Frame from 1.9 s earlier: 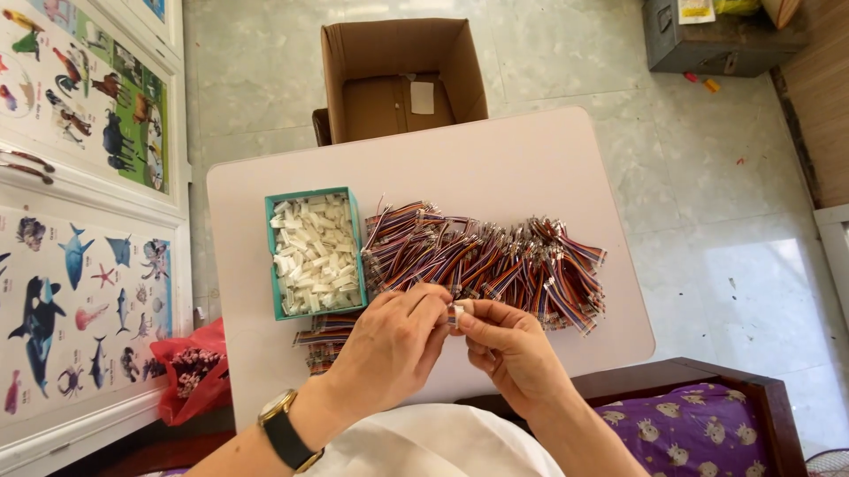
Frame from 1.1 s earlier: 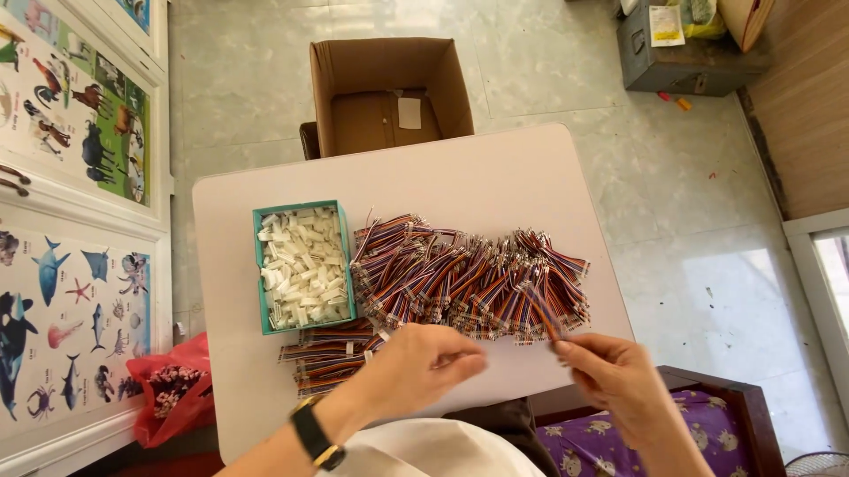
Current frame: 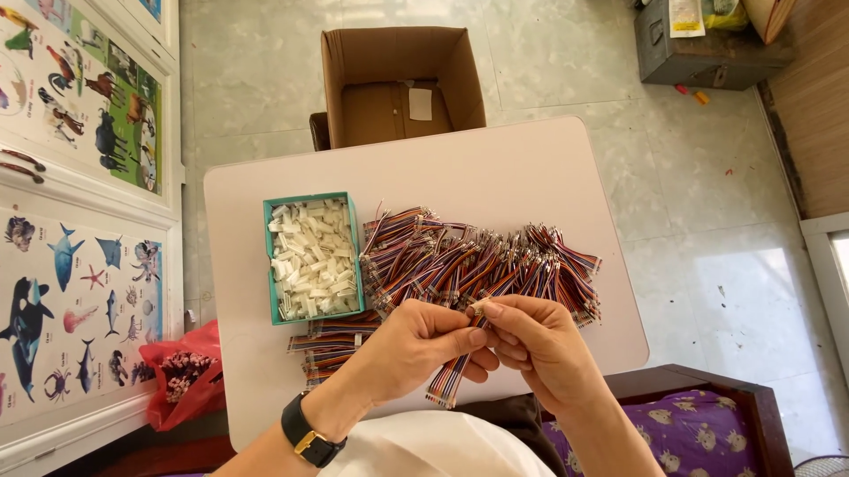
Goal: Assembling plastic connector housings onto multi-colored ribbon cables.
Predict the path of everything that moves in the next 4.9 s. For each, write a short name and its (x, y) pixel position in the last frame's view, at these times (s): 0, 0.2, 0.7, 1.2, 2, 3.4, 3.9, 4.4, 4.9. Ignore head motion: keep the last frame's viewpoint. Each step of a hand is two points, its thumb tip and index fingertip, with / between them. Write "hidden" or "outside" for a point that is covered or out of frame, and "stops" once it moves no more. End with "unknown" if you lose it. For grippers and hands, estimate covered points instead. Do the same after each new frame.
multi-colored ribbon cable: (456, 358) (456, 359) (417, 358) (410, 362) (404, 362) (407, 364) (406, 349) (410, 340) (353, 333)
white plastic connector housing: hidden hidden (479, 322) (459, 343) (467, 346) (459, 344) (456, 339) (450, 344) (388, 336)
left hand: (481, 338)/(492, 354) (478, 337)/(489, 353) (449, 340)/(460, 341) (454, 361)/(462, 364) (449, 354)/(447, 369) (449, 355)/(447, 367) (437, 350)/(434, 367) (432, 347)/(425, 367) (380, 368)/(377, 366)
right hand: (495, 309)/(478, 313) (488, 313)/(473, 312) (488, 332)/(470, 307) (469, 353)/(457, 344) (480, 344)/(468, 335) (466, 346)/(461, 337) (465, 344)/(459, 332) (454, 354)/(452, 344) (469, 345)/(464, 348)

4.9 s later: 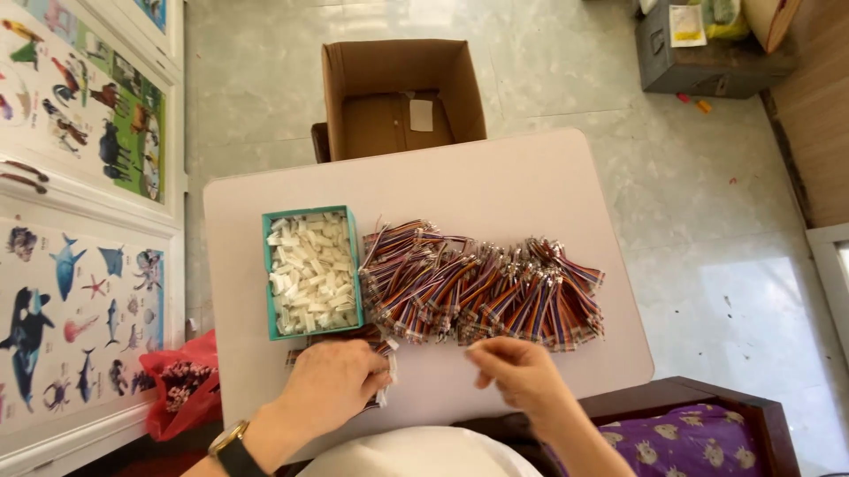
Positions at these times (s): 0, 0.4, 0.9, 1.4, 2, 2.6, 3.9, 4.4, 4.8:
multi-colored ribbon cable: hidden hidden (432, 310) (431, 354) (428, 359) (420, 349) (409, 374) (406, 370) (401, 372)
left hand: (383, 377)/(380, 375) (396, 304)/(390, 301) (450, 342)/(463, 330) (452, 324)/(469, 315) (455, 334)/(463, 344) (447, 332)/(458, 329) (447, 347)/(455, 348) (443, 346)/(454, 345) (450, 363)/(455, 368)
right hand: (472, 354)/(467, 356) (437, 332)/(421, 336) (450, 346)/(446, 363) (479, 319)/(462, 320) (474, 311)/(465, 321) (466, 313)/(456, 316) (467, 339)/(451, 305) (463, 339)/(453, 339) (462, 354)/(450, 344)

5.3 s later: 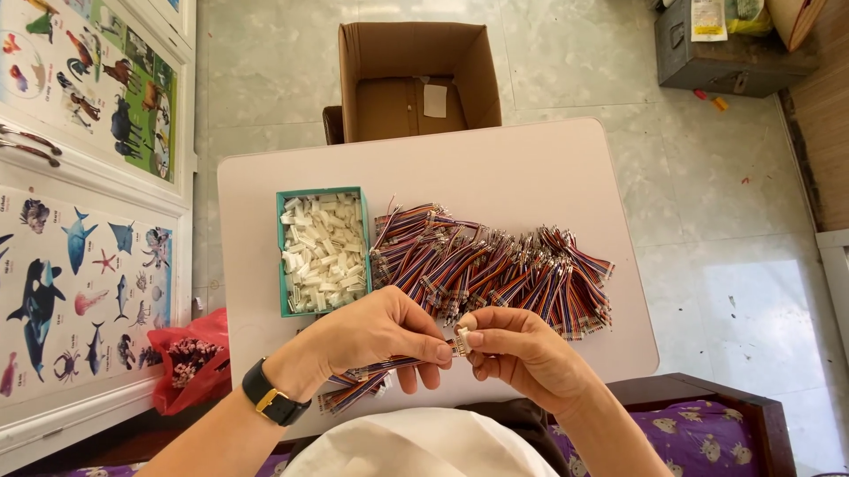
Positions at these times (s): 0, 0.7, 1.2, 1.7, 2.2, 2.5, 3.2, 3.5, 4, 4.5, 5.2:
multi-colored ribbon cable: (397, 362) (397, 358) (397, 357) (400, 355) (401, 357) (402, 356) (405, 351) (406, 343) (418, 324) (420, 326) (439, 318)
white plastic connector housing: (463, 341) (462, 339) (460, 336) (462, 337) (461, 340) (461, 338) (461, 334) (457, 328) (456, 323) (453, 329) (453, 317)
left hand: (446, 358)/(443, 369) (446, 352)/(443, 363) (449, 352)/(446, 360) (451, 348)/(446, 359) (448, 353)/(442, 361) (452, 350)/(443, 363) (451, 345)/(447, 357) (450, 336)/(444, 351) (443, 338)/(438, 354) (439, 339)/(436, 356) (437, 332)/(439, 328)
right hand: (474, 337)/(464, 327) (476, 341)/(464, 327) (473, 337)/(463, 327) (474, 338)/(467, 328) (471, 343)/(465, 332) (472, 339)/(464, 333) (466, 338)/(463, 331) (461, 337)/(456, 327) (459, 332)/(454, 322) (456, 335)/(449, 328) (459, 322)/(453, 315)

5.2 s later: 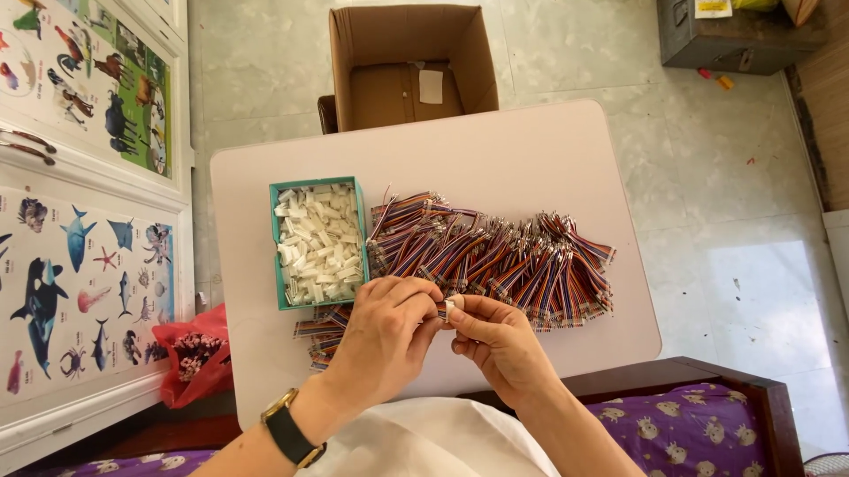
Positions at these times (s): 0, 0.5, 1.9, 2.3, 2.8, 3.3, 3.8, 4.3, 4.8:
multi-colored ribbon cable: hidden hidden (445, 291) (445, 334) (442, 329) (422, 347) (420, 363) (409, 362) (407, 354)
white plastic connector housing: hidden hidden hidden hidden hidden (466, 309) (464, 334) (468, 337) (472, 335)
left hand: (433, 325)/(435, 321) (424, 322)/(420, 330) (443, 265)/(462, 261) (474, 319)/(483, 327) (469, 308)/(481, 309) (450, 321)/(464, 325) (456, 349)/(469, 348) (455, 348)/(460, 361) (455, 348)/(454, 358)
right hand: (456, 314)/(450, 308) (442, 323)/(438, 314) (452, 329)/(444, 338) (483, 285)/(467, 294) (483, 284)/(468, 288) (480, 312)/(479, 258) (480, 345)/(465, 323) (477, 348)/(464, 331) (486, 336)/(464, 319)

